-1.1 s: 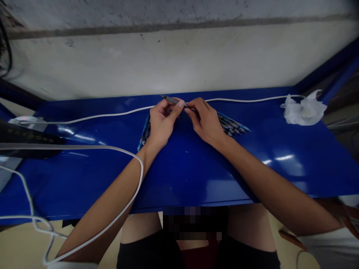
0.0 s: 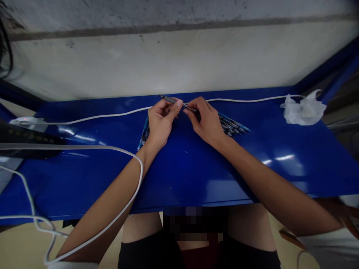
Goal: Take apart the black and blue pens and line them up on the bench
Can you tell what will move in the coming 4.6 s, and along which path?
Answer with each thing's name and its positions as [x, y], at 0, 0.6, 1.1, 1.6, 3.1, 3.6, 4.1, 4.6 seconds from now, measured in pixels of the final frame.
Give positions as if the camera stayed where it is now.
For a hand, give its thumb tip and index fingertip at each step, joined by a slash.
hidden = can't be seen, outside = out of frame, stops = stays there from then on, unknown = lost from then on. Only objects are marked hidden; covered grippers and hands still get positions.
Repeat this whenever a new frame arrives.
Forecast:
black pen with grey grip: [182, 105] [181, 105] [182, 104] [180, 103] [202, 114] [209, 118] [204, 114] [171, 123]
left hand: [184, 101]/[182, 103] [183, 101]/[181, 102] [182, 101]/[182, 102] [181, 100]/[180, 105] [121, 84]/[164, 94] [118, 82]/[160, 95] [73, 73]/[123, 86] [122, 76]/[142, 94]
right hand: [185, 111]/[186, 108] [185, 111]/[187, 109] [185, 112]/[185, 113] [188, 109]/[186, 114] [207, 84]/[206, 104] [215, 89]/[217, 112] [211, 88]/[210, 109] [162, 144]/[163, 120]

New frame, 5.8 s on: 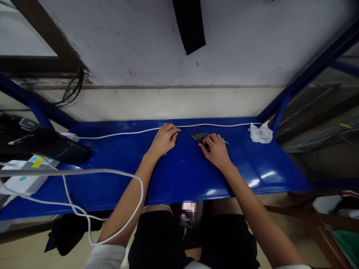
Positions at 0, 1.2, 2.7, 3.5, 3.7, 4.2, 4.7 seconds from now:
black pen with grey grip: hidden [184, 124] [183, 131] [184, 132] [184, 132] [182, 132] [182, 129]
left hand: [177, 133]/[182, 132] [179, 124]/[184, 126] [182, 126]/[178, 131] [184, 128]/[177, 134] [185, 128]/[177, 134] [179, 125]/[175, 131] [165, 118]/[164, 126]
right hand: [200, 144]/[204, 143] [187, 128]/[186, 135] [185, 135]/[186, 135] [187, 134]/[186, 135] stops

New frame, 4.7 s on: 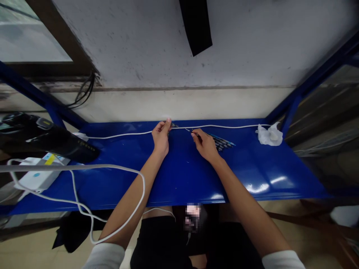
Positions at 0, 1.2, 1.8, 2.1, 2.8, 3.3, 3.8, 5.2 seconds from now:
black pen with grey grip: [187, 130] [183, 130] [185, 131] [189, 132] [173, 124] [183, 129] [191, 134] [189, 131]
left hand: [170, 119]/[170, 127] [174, 120]/[173, 128] [183, 125]/[182, 127] [193, 134]/[190, 130] [174, 121]/[171, 121] [187, 129]/[185, 127] [195, 137]/[193, 135] [189, 129]/[189, 132]

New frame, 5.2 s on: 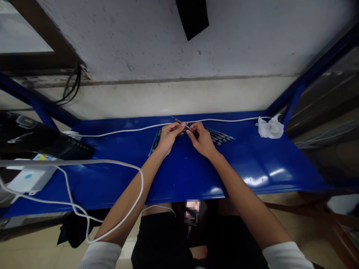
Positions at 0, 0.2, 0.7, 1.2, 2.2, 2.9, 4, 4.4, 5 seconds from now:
black pen with grey grip: [186, 126] [186, 126] [186, 127] [186, 126] [185, 126] [184, 125] [201, 128] [213, 132] [215, 132]
left hand: [186, 124]/[187, 127] [186, 124]/[187, 126] [185, 123]/[186, 126] [184, 123]/[185, 126] [183, 122]/[184, 126] [182, 122]/[184, 126] [147, 108]/[162, 112] [145, 108]/[160, 114] [142, 107]/[157, 113]
right hand: [188, 130]/[190, 131] [188, 130]/[189, 132] [189, 130]/[189, 133] [188, 130]/[189, 132] [188, 130]/[189, 132] [187, 130]/[189, 132] [206, 116]/[204, 121] [224, 114]/[221, 129] [231, 114]/[224, 130]

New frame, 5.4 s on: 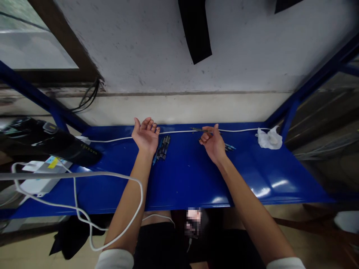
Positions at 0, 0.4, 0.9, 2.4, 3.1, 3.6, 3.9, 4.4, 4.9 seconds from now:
black pen with grey grip: [204, 131] [185, 145] hidden hidden hidden hidden hidden hidden hidden
left hand: [134, 116]/[149, 120] [134, 117]/[147, 120] [146, 116]/[158, 122] [184, 128]/[188, 127] [185, 130]/[188, 132] [185, 129]/[187, 129] [186, 130]/[183, 136] [188, 132]/[185, 135] [190, 133]/[185, 135]
right hand: [216, 124]/[203, 130] [177, 157]/[177, 143] [182, 150]/[181, 148] [192, 133]/[191, 141] [190, 138]/[189, 143] [190, 139]/[191, 144] [190, 139]/[190, 145] [192, 137]/[192, 142] [193, 138]/[192, 141]

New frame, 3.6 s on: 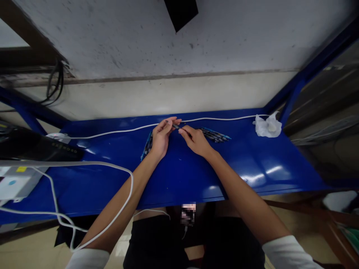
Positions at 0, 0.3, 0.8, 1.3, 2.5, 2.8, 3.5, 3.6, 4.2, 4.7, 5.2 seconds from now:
dark pen with grey grip: [178, 127] [177, 129] [179, 126] [179, 126] [159, 117] [161, 124] [167, 131] [164, 128] [161, 124] [161, 125] [158, 121]
left hand: [173, 120]/[176, 120] [174, 120]/[172, 128] [177, 122]/[174, 126] [179, 124]/[174, 127] [158, 114]/[157, 118] [163, 118]/[164, 118] [172, 133]/[171, 133] [172, 127]/[171, 129] [170, 120]/[172, 122] [172, 121]/[172, 122] unknown
right hand: [179, 131]/[182, 137] [179, 132]/[181, 138] [182, 129]/[183, 134] [183, 129]/[183, 132] [184, 129]/[182, 129] [184, 128]/[184, 129] [186, 127]/[185, 129] [186, 127]/[184, 130] stops

